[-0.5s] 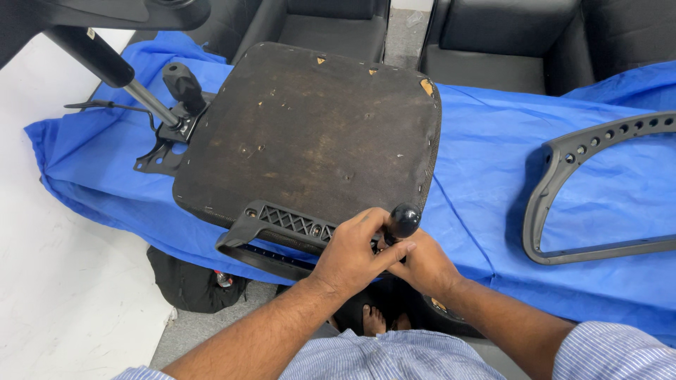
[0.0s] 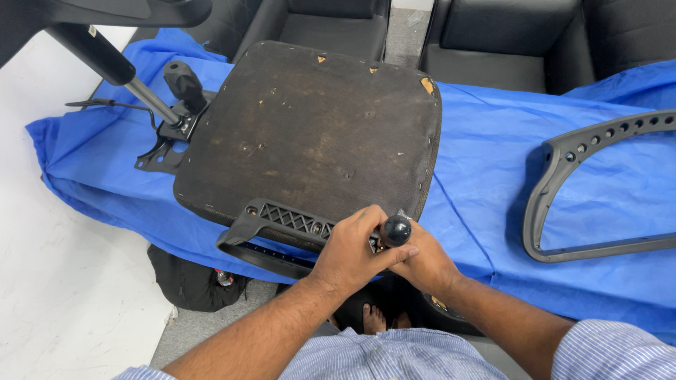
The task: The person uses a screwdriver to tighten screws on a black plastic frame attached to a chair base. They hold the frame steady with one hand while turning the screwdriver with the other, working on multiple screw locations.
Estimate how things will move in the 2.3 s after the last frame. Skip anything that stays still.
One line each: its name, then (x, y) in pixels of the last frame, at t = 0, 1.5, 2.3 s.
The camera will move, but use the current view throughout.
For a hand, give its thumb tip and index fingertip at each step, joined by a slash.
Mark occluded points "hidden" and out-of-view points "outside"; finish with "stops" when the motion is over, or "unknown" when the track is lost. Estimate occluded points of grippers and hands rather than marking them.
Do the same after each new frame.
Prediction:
black-handled screwdriver: (393, 233) (398, 206) (410, 218)
left hand: (415, 251)/(387, 237) (400, 232)/(398, 212) (416, 240)/(407, 217)

